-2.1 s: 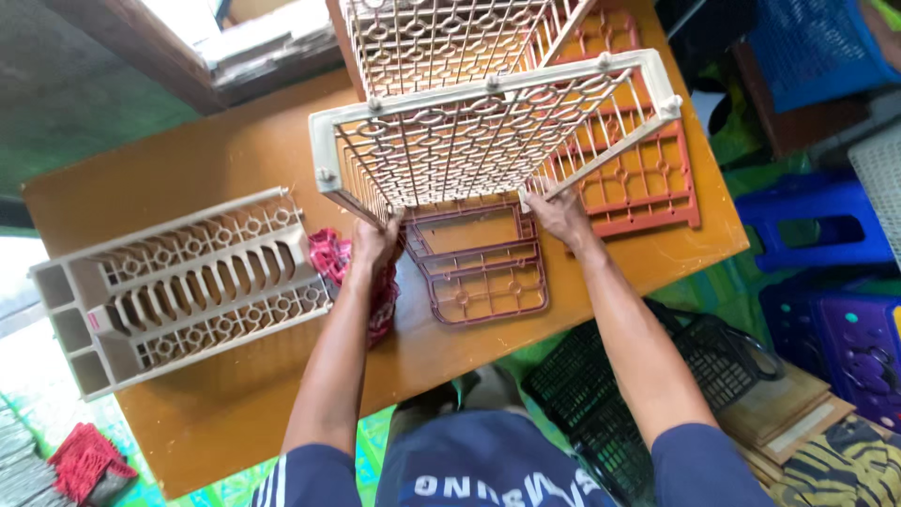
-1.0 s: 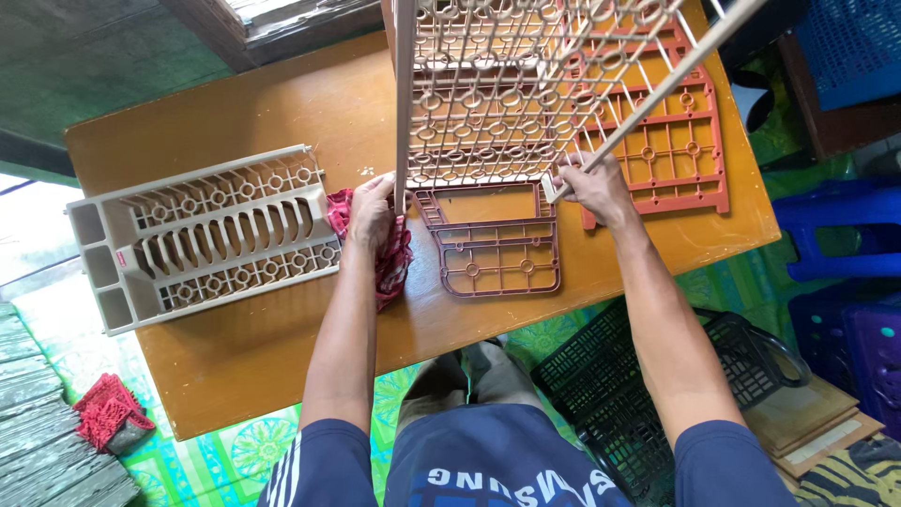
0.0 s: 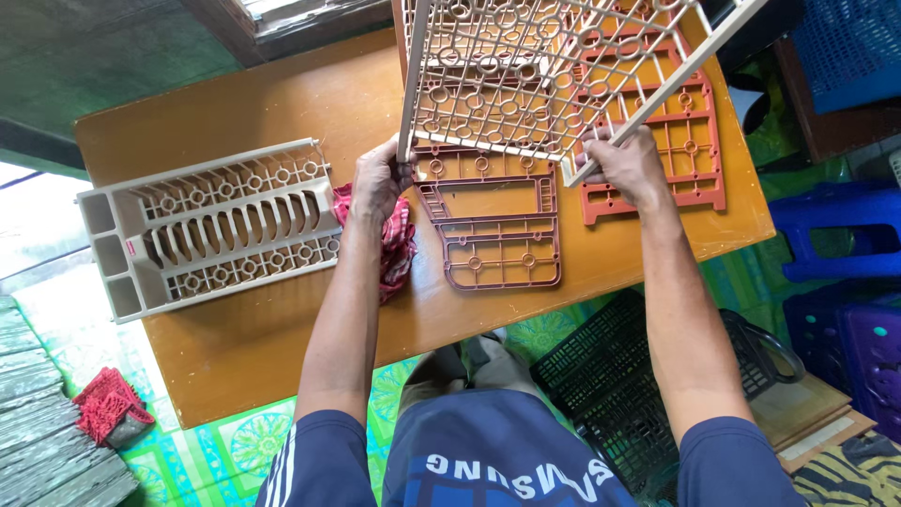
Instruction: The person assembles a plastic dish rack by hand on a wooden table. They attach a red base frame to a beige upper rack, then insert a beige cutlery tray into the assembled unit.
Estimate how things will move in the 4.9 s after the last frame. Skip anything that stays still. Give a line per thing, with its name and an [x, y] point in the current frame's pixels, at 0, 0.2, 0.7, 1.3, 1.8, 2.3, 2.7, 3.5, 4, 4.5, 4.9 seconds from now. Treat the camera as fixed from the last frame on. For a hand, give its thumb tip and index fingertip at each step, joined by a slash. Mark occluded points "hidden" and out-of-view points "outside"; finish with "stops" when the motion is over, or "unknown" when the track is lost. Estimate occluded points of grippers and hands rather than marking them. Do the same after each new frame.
beige lattice rack basket, shallow: [528, 70] [526, 71] [512, 79] [493, 83] [492, 86] [490, 85] [489, 85] [486, 82] [495, 74] [495, 86] [490, 95]
left hand: [400, 136]/[412, 142] [401, 132]/[414, 139] [412, 162]/[415, 137] [409, 158]/[414, 153] [413, 164]/[417, 162] [410, 167]/[413, 160] [407, 169]/[413, 161] [405, 164]/[407, 163] [422, 149]/[401, 125] [411, 130]/[409, 136] [409, 130]/[410, 133]
right hand: [589, 143]/[585, 139] [590, 141]/[586, 138] [585, 141]/[582, 136] [572, 137]/[565, 139] [571, 133]/[568, 131] [567, 137]/[563, 132] [565, 139]/[563, 135] [562, 147]/[559, 137] [556, 150]/[559, 139] [553, 153]/[554, 144] [555, 158]/[557, 158]

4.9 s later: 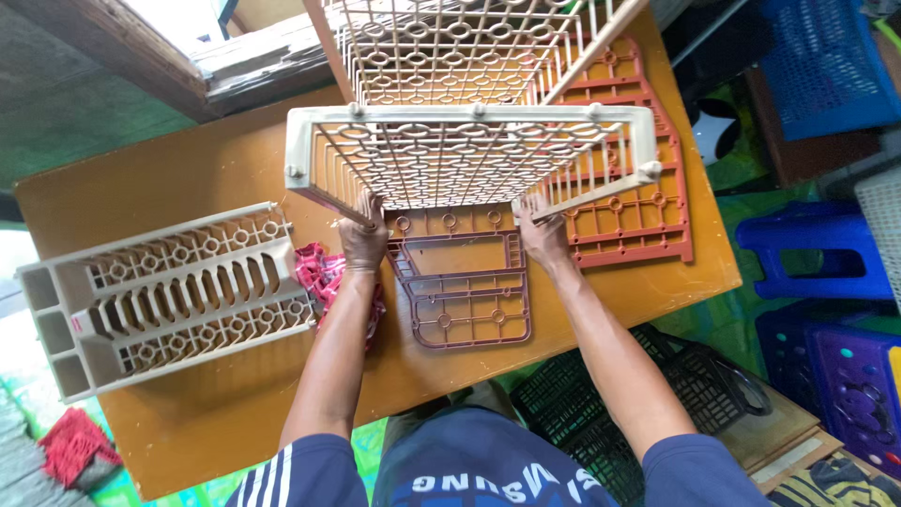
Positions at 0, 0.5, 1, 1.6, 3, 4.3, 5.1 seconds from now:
beige lattice rack basket, shallow: [458, 158] [455, 138] [453, 141] [459, 129] [454, 161] [451, 150] [475, 141]
left hand: [377, 200]/[378, 201] [377, 200]/[379, 203] [381, 199]/[379, 209] [378, 201]/[379, 205] [393, 209]/[359, 179] [303, 191]/[296, 170] [372, 141]/[375, 139]
right hand: [526, 212]/[528, 211] [527, 201]/[520, 218] [486, 17]/[494, 52] [556, 218]/[589, 202] [520, 212]/[520, 226] [518, 218]/[522, 235] [537, 214]/[536, 210]

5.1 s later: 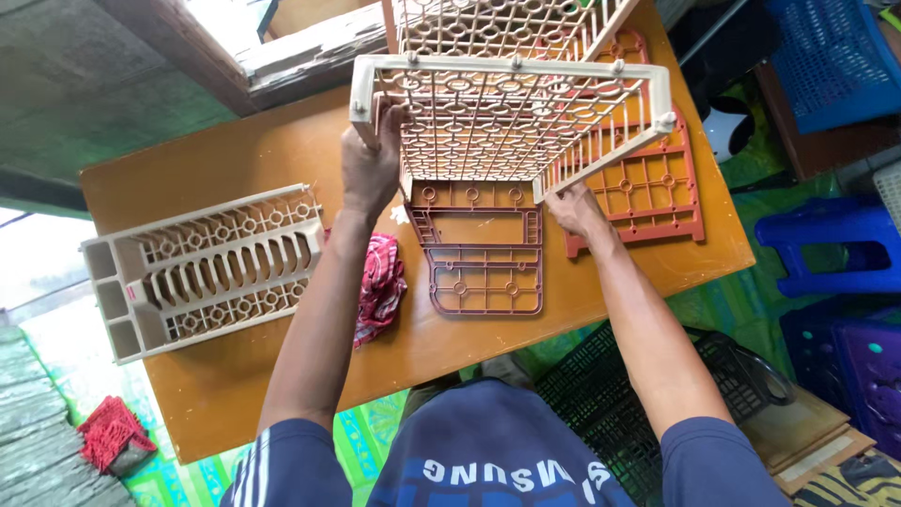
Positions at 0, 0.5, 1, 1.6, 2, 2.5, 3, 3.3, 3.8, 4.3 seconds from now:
beige lattice rack basket, shallow: [493, 124] [499, 120] [492, 140] [490, 140] [489, 142] [492, 153] [496, 143] stops
beige lattice rack basket, deep: [500, 25] [500, 25] [500, 25] [500, 25] [500, 25] [500, 25] [500, 25] [497, 3] outside [481, 15]
left hand: [403, 108]/[405, 107] [403, 108]/[403, 104] [400, 119]/[401, 111] [424, 196]/[414, 162] [414, 228]/[397, 195] [384, 193]/[378, 185] [390, 52]/[337, 13] [386, 25]/[381, 53] [376, 35]/[378, 40] [403, 53]/[378, 29]
right hand: [553, 196]/[552, 193] [511, 221]/[531, 238] [477, 9]/[516, 65] [450, 87]/[491, 72] [442, 116]/[505, 97] [445, 90]/[487, 90] outside outside outside outside

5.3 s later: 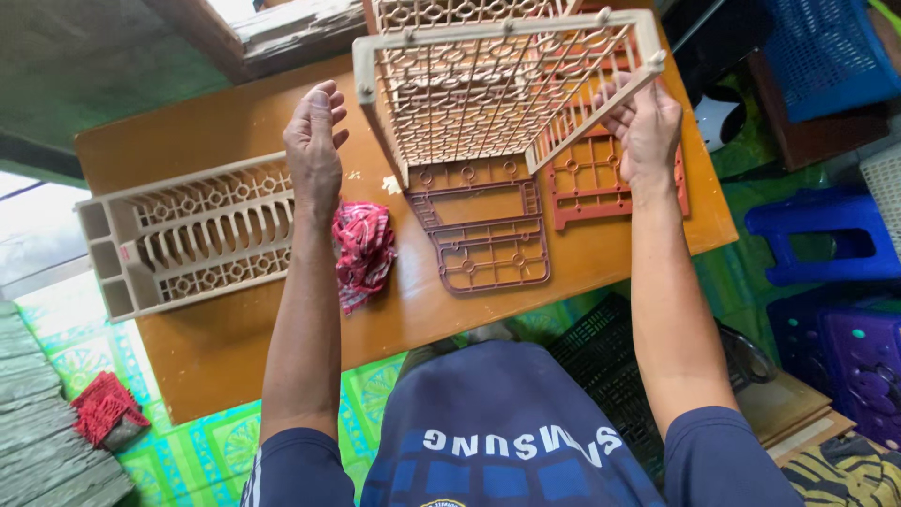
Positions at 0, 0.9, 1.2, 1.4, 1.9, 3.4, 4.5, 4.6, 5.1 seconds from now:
red plastic side frame: [602, 148] [602, 148] [602, 148] [602, 148] [622, 129] [862, 56] [627, 216] [644, 226] [669, 177]
left hand: [318, 97]/[332, 86] [345, 226]/[338, 213] [389, 265]/[385, 234] [388, 265]/[387, 238] [402, 272]/[394, 251] [647, 253]/[632, 173] [554, 314]/[562, 298] [571, 324]/[578, 306] [506, 328]/[507, 300]
right hand: [642, 75]/[617, 80] [553, 213]/[550, 212] [513, 251]/[521, 238] [539, 242]/[547, 231] [560, 209]/[579, 185] [655, 229]/[682, 215] [674, 303]/[691, 285] [682, 296]/[689, 277] [800, 236]/[832, 217]

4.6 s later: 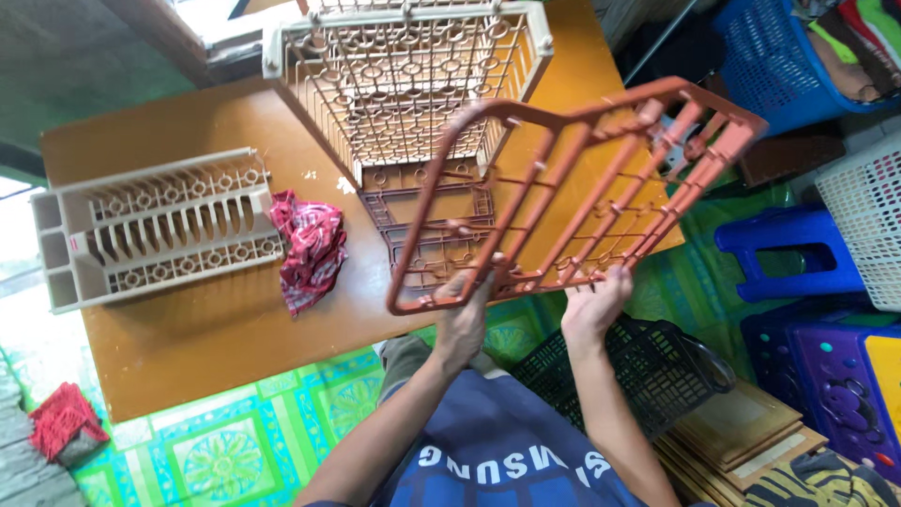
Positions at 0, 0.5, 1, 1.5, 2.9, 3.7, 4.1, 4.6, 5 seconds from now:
red plastic side frame: [570, 197] [600, 159] [562, 147] [429, 90] [439, 79] [441, 90] stops
left hand: [491, 280]/[499, 264] [433, 288]/[436, 263] [260, 125]/[260, 88] [237, 55]/[238, 20] outside outside outside outside outside
right hand: [609, 267]/[617, 250] [709, 204]/[736, 185] [720, 74]/[750, 37] outside outside outside outside outside outside

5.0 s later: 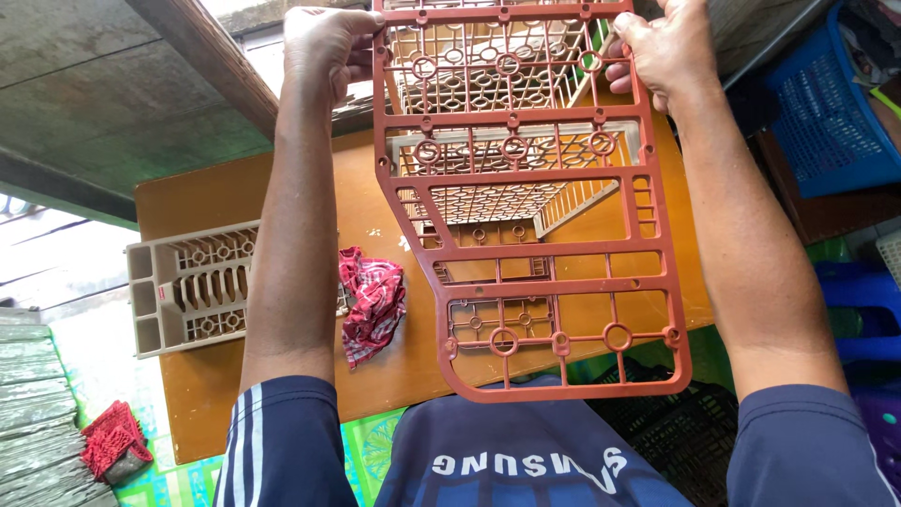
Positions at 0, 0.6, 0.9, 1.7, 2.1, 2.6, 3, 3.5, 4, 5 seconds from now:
left hand: [377, 23]/[376, 23] [378, 27]/[383, 29] [377, 24]/[385, 31] [375, 20]/[380, 23] [374, 22]/[379, 23] [371, 16]/[372, 22] [379, 21]/[379, 21] [384, 11]/[397, 26] [387, 29]/[394, 37] outside

